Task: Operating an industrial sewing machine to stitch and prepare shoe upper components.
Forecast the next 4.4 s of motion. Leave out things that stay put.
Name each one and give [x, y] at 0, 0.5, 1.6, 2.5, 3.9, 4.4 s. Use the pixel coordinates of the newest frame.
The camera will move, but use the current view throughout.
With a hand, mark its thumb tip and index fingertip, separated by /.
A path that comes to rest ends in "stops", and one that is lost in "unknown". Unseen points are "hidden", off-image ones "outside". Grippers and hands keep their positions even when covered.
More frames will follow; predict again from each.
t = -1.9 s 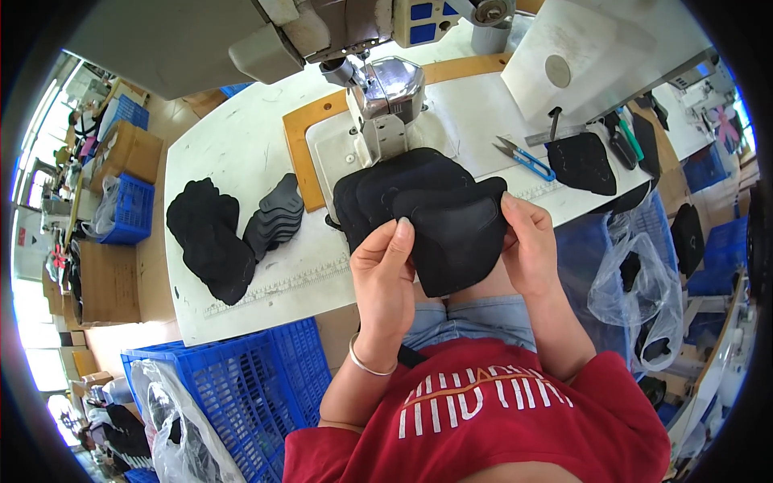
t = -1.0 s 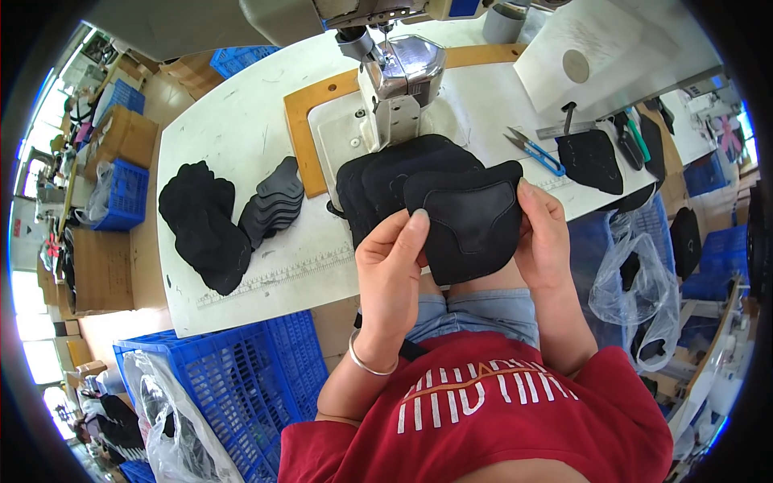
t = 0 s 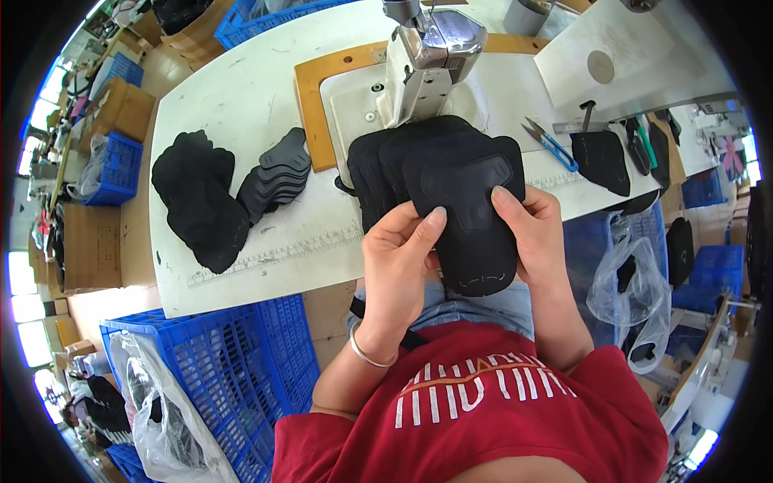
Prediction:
black shoe tongue with stitched patch: [469, 213] [478, 212] [478, 217] [186, 222] [202, 221] [202, 221]
black fabric tongue with chalk marks: [407, 147] [407, 147] [407, 147] [453, 183] [483, 151] [467, 150]
dark T-shaped leather patch: hidden hidden hidden [291, 150] [312, 154] [428, 160]
stack of dark leather patches: [275, 176] [275, 176] [275, 176] [275, 176] [320, 194] [312, 193]
left hand: [438, 210]/[447, 204] [445, 209]/[456, 199] [424, 216]/[446, 205] [244, 190]/[224, 160] [296, 165]/[288, 154] [414, 167]/[404, 183]
right hand: [495, 191]/[486, 204] [506, 190]/[484, 203] [518, 195]/[491, 211] [496, 170]/[501, 139] [547, 137]/[540, 131] [532, 133]/[519, 136]

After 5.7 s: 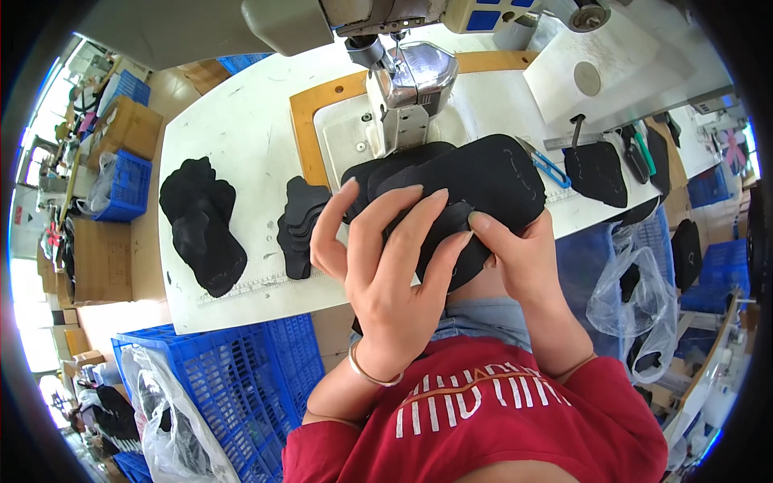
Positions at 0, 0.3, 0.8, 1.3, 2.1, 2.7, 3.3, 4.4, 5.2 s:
black fabric tongue with chalk marks: [465, 193] [481, 203] [479, 210] [481, 217] [460, 218] [445, 212] [455, 224] [464, 216] [456, 212]
dark T-shaped leather patch: [442, 226] [450, 240] [447, 260] [448, 268] [421, 244] [420, 244] hidden [308, 194] [351, 207]
left hand: [446, 237]/[437, 207] [462, 247]/[449, 218] [463, 257]/[456, 238] [462, 266]/[453, 247] [438, 242]/[439, 232] [426, 245]/[424, 223] [415, 235]/[436, 220] [324, 217]/[315, 204] [335, 224]/[337, 233]
right hand: [472, 216]/[470, 202] [485, 233]/[481, 207] [487, 245]/[482, 213] [488, 252]/[487, 220] [472, 254]/[471, 238] [497, 240]/[566, 192] [600, 186]/[599, 181] [479, 244]/[476, 239] [476, 233]/[471, 226]

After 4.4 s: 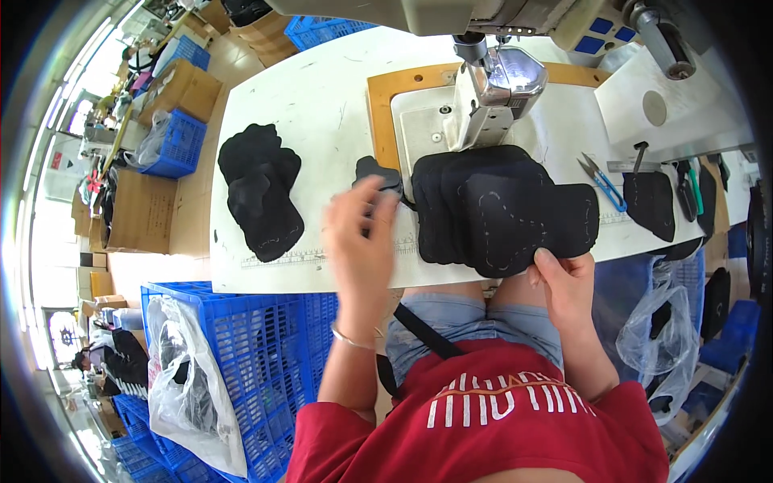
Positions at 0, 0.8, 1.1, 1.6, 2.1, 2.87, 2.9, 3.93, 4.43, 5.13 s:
black fabric tongue with chalk marks: [525, 221] [519, 216] [541, 210] [546, 224] [545, 230] [545, 230] [546, 230] [522, 235] [523, 234] [502, 171]
dark T-shaped leather patch: [377, 174] [422, 193] [506, 245] [520, 257] [528, 258] [504, 241] [506, 242] [486, 246] [488, 245] [464, 176]
left hand: [391, 199]/[382, 186] [403, 208]/[404, 217] [487, 252]/[483, 253] [500, 265]/[494, 273] [506, 259]/[502, 269] [479, 243]/[479, 256] [480, 244]/[479, 256] [511, 248]/[509, 238] [513, 245]/[507, 237] [498, 183]/[494, 170]
right hand: [536, 251]/[534, 246] [535, 240]/[531, 232] [547, 249]/[536, 241] [564, 264]/[550, 248] [576, 269]/[565, 248] [553, 268]/[550, 254] [553, 268]/[551, 253] [533, 271]/[534, 248] unknown

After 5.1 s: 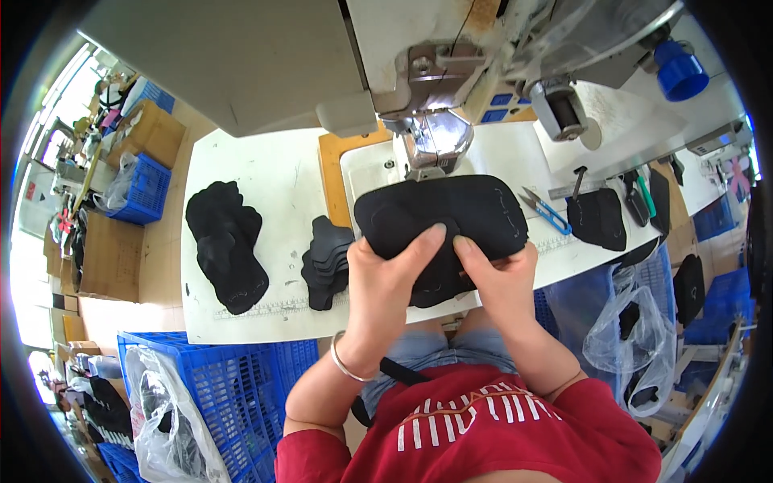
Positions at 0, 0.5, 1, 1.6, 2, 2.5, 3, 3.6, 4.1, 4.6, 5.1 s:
black fabric tongue with chalk marks: [441, 221] [430, 185] [428, 167] [427, 168] [425, 167] [430, 165] [427, 165] [422, 166] [414, 168] stops
dark T-shaped leather patch: [408, 229] [398, 166] [396, 148] [398, 149] [396, 148] [395, 141] [396, 147] [402, 172] [409, 175] [419, 176] [417, 175]
left hand: [437, 233]/[434, 221] [413, 164]/[417, 159] [396, 145]/[400, 137] [395, 147]/[396, 135] [394, 148]/[397, 134] [396, 149]/[392, 129] [398, 153]/[392, 129] [387, 146]/[390, 136] [396, 147]/[396, 140] [393, 163]/[398, 165] [393, 158]/[396, 163]
right hand: [458, 247]/[460, 221] [465, 165]/[455, 157] [452, 146]/[460, 162] [458, 150]/[456, 156] [458, 152]/[456, 155] [459, 146]/[465, 148] [485, 173]/[492, 154] [420, 183]/[434, 213] [438, 175]/[446, 200] [462, 164]/[460, 191] [451, 177]/[454, 201]

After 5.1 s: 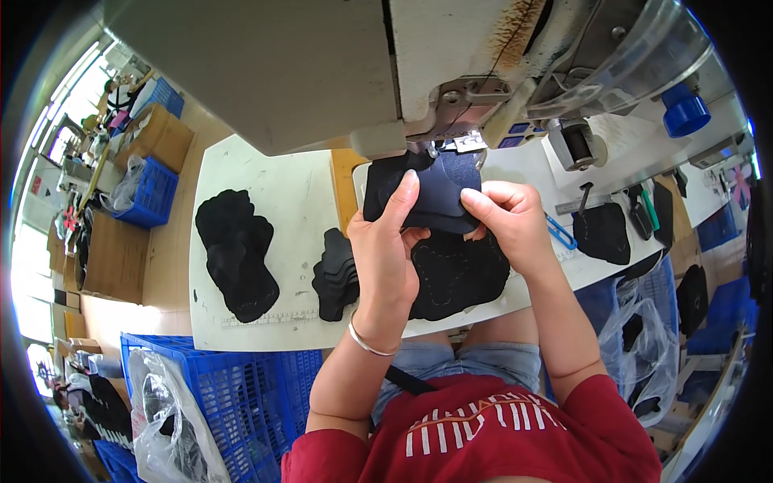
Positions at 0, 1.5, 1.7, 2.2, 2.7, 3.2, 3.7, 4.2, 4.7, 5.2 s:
black fabric tongue with chalk marks: [423, 190] [422, 189] [419, 186] [411, 181] [435, 175] [429, 173] [423, 167] [385, 170] [377, 179] [390, 184]
dark T-shaped leather patch: [429, 193] [421, 189] [418, 186] [411, 181] [420, 186] [416, 170] [412, 167] [387, 167] [382, 175] [401, 182]
left hand: [407, 176]/[409, 180] [446, 196]/[446, 192] [442, 192]/[443, 190] [427, 180]/[429, 182] [418, 167]/[416, 164] [407, 155]/[405, 155] [404, 154]/[398, 154] [409, 164]/[410, 158] [404, 162]/[407, 159] [378, 180]/[385, 186]
right hand: [462, 195]/[465, 218] [469, 186]/[465, 208] [464, 182]/[456, 200] [448, 182]/[451, 205] [435, 185]/[438, 215] [418, 246]/[408, 249] [414, 298]/[404, 300] [428, 236]/[436, 188] [439, 217]/[438, 169] [450, 207]/[441, 171]

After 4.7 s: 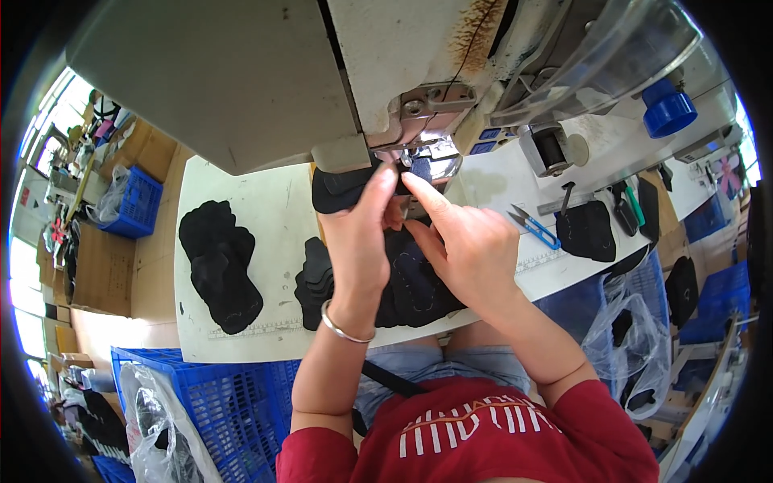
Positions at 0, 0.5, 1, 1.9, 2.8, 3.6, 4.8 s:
black fabric tongue with chalk marks: [354, 187] [367, 191] [366, 192] [381, 210] [392, 212] [394, 213] [372, 186]
dark T-shaped leather patch: [359, 182] [378, 189] [380, 187] [389, 200] [399, 200] [398, 199] [376, 181]
left hand: [380, 169]/[384, 166] [355, 188]/[363, 194] [360, 189]/[367, 192] [410, 215]/[405, 198] [411, 218]/[414, 203] [413, 220]/[411, 201] [392, 172]/[390, 162]
right hand: [418, 223]/[415, 175] [429, 213]/[419, 177] [436, 208]/[425, 172] [447, 209]/[428, 174] [448, 219]/[451, 241] [444, 221]/[442, 227] [423, 193]/[427, 208]

